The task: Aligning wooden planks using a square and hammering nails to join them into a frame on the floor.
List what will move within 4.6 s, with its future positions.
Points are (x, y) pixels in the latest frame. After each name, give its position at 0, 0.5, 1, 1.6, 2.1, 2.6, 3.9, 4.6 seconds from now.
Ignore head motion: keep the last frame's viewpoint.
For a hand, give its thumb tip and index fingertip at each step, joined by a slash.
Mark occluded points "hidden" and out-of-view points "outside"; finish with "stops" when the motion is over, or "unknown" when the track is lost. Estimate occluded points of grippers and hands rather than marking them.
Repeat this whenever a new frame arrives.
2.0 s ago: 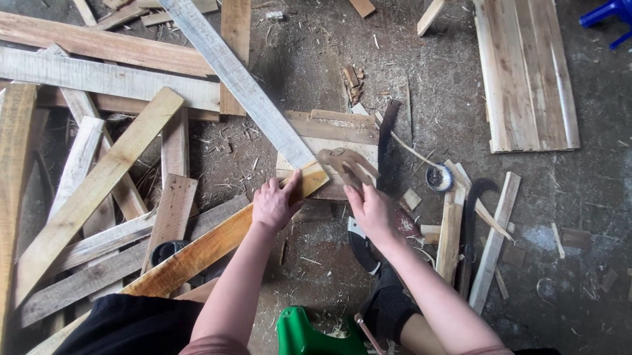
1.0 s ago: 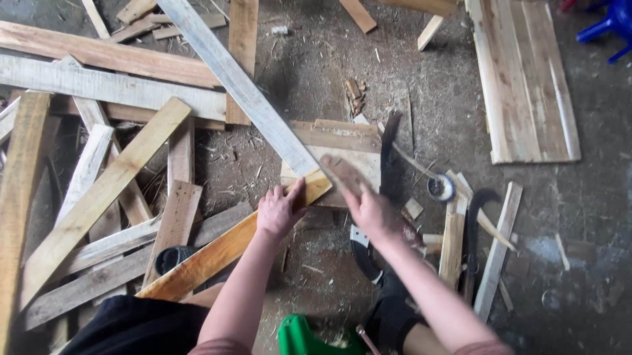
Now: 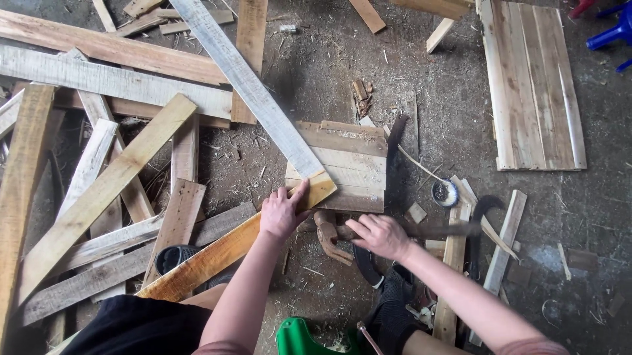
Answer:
claw hammer with wooden handle: (393, 232) (367, 228) (375, 237) (381, 238) (376, 226) (389, 192) (391, 198) (391, 198)
long orange-yellow plank: (205, 262) (206, 262) (207, 265) (208, 266) (205, 265) (210, 264) (230, 256) (222, 263)
left hand: (309, 213)/(307, 180) (310, 214)/(307, 181) (310, 213)/(307, 181) (311, 213)/(307, 181) (311, 214)/(308, 182) (311, 214)/(307, 180) (240, 279)/(224, 240) (224, 275)/(231, 268)
right hand: (351, 235)/(348, 218) (337, 206)/(342, 203) (348, 220)/(350, 206) (344, 217)/(352, 215) (345, 211)/(348, 203) (374, 177)/(384, 162) (341, 186)/(332, 182) (349, 183)/(339, 178)

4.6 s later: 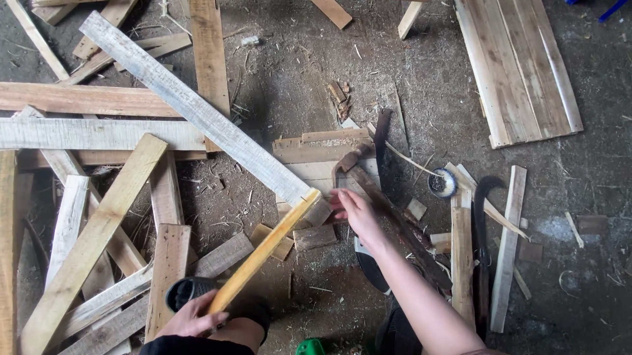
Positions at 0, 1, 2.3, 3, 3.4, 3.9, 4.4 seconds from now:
long orange-yellow plank: (219, 301) (179, 300) (177, 288) (176, 272) (173, 250) (169, 227) (169, 230)
long whitish-grey plank: (202, 116) (206, 120) (294, 105) (293, 97) stops
left hand: (222, 315)/(230, 302) (195, 311)/(175, 293) (194, 305)/(174, 266) (209, 286)/(195, 242) (203, 265)/(194, 235) (196, 245)/(190, 218) (197, 244)/(194, 210)
right hand: (339, 197)/(328, 192) (292, 183)/(300, 185) (312, 239)/(327, 205) (337, 217)/(334, 206) (331, 213)/(329, 202) stops

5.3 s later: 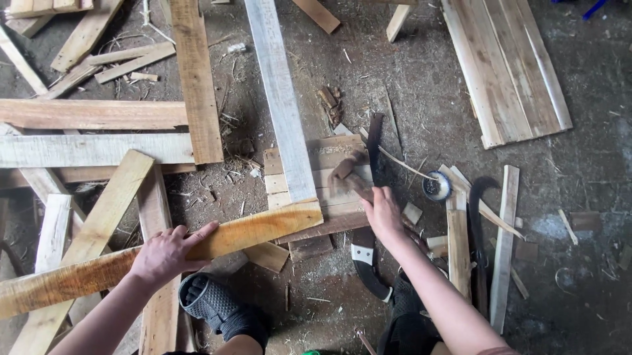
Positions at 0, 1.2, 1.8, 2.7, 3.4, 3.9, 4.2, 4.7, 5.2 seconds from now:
claw hammer with wooden handle: (383, 212) (387, 253) (384, 247) (401, 253) (366, 200) stops
long orange-yellow plank: (158, 256) (153, 258) (150, 254) (152, 258) (151, 264) (152, 261) (151, 263) (144, 240) (146, 249)
left hand: (208, 263)/(214, 221) (209, 261)/(216, 219) (208, 261)/(217, 219) (209, 261)/(217, 220) (218, 266)/(220, 223) (223, 261)/(225, 219) (223, 261)/(225, 220) (206, 247)/(223, 208) (211, 252)/(220, 212)
right hand: (363, 202)/(371, 190) (354, 261)/(354, 245) (346, 236)/(347, 224) (365, 251)/(367, 235) (297, 217)/(299, 205) (306, 213)/(311, 214) (313, 216)/(316, 217) (324, 206)/(326, 197) (323, 212)/(324, 203)

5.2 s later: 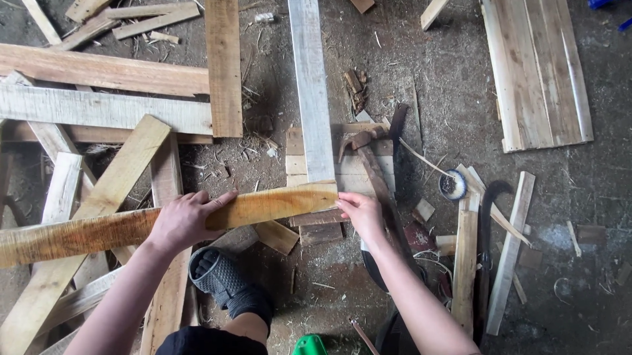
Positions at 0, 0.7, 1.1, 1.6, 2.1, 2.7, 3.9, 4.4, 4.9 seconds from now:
claw hammer with wooden handle: (382, 194) (382, 194) (382, 194) (382, 194) (385, 192) (399, 270) (397, 266) (400, 266) (392, 276)
long orange-yellow plank: (158, 223) (159, 235) (152, 226) (146, 223) (152, 227) (143, 225) (144, 224) (144, 228) (147, 233)
left hand: (221, 232)/(234, 193) (225, 239)/(248, 190) (241, 222)/(258, 179) (237, 224)/(265, 180) (238, 232)/(263, 186) (236, 226)/(263, 182) (237, 227)/(264, 180) (240, 230)/(268, 184) (241, 227)/(270, 184)
right hand: (338, 204)/(340, 194) (335, 201)/(335, 193) (334, 198)/(333, 190) (340, 201)/(337, 193) (371, 196)/(382, 180) (358, 249)/(368, 242) (349, 243)/(357, 229) (351, 242)/(362, 230) (351, 248)/(362, 230)

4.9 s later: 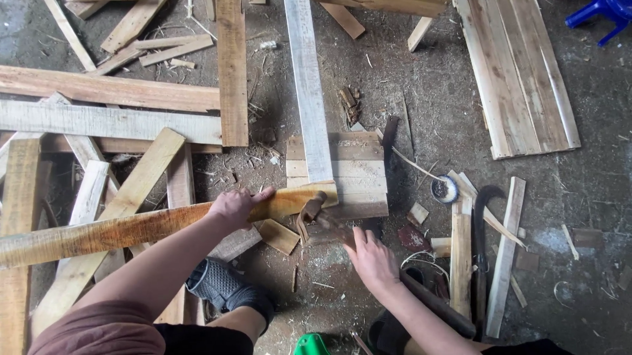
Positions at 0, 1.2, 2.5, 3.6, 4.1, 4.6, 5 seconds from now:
claw hammer with wooden handle: (383, 262) (389, 270) (396, 261) (404, 242) (381, 194) stops
left hand: (247, 223)/(274, 185) (246, 223)/(270, 183) (247, 224)/(269, 182) (247, 226)/(272, 184) (248, 233)/(270, 197) (249, 236)/(244, 239) (255, 244)/(245, 247)
right hand: (347, 244)/(358, 227) (366, 241)/(365, 237) (362, 239)/(368, 236) (372, 229)/(381, 225) (366, 189)/(377, 183) (334, 202)/(324, 212) (323, 222)/(321, 221)

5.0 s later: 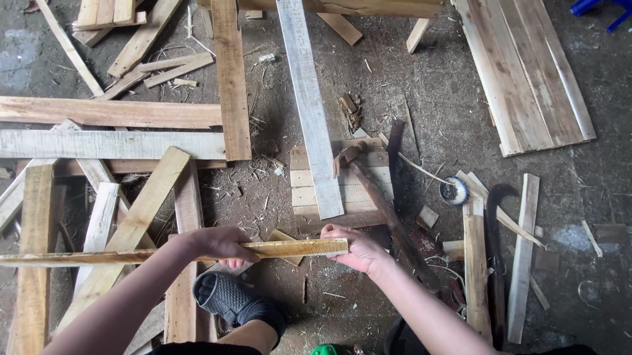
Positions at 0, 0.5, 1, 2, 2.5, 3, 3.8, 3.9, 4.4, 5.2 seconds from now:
claw hammer with wooden handle: (379, 202) (380, 204) (388, 237) (433, 167) (361, 154) (407, 216) (444, 230) (440, 237) (417, 268) (379, 188)
long orange-yellow plank: (168, 254) (176, 208) (184, 188) (174, 224) (170, 229) (177, 235) (178, 227) (179, 229) (220, 232) (264, 211)
left hand: (257, 260)/(249, 263) (260, 232)/(275, 203) (251, 218)/(266, 190) (230, 227)/(239, 195) (230, 228)/(239, 199) (233, 238)/(241, 208) (307, 201)/(303, 182) (319, 193)/(322, 187) (330, 220)/(332, 204) (368, 215)/(357, 185)
right hand: (326, 234)/(324, 233) (370, 206)/(380, 188) (374, 224)/(373, 188) (389, 178)/(394, 182) (334, 165)/(340, 170) (359, 216)/(369, 220) (417, 230)/(420, 233) (405, 235)/(409, 237) (368, 266)/(378, 266) (370, 217)/(381, 223)

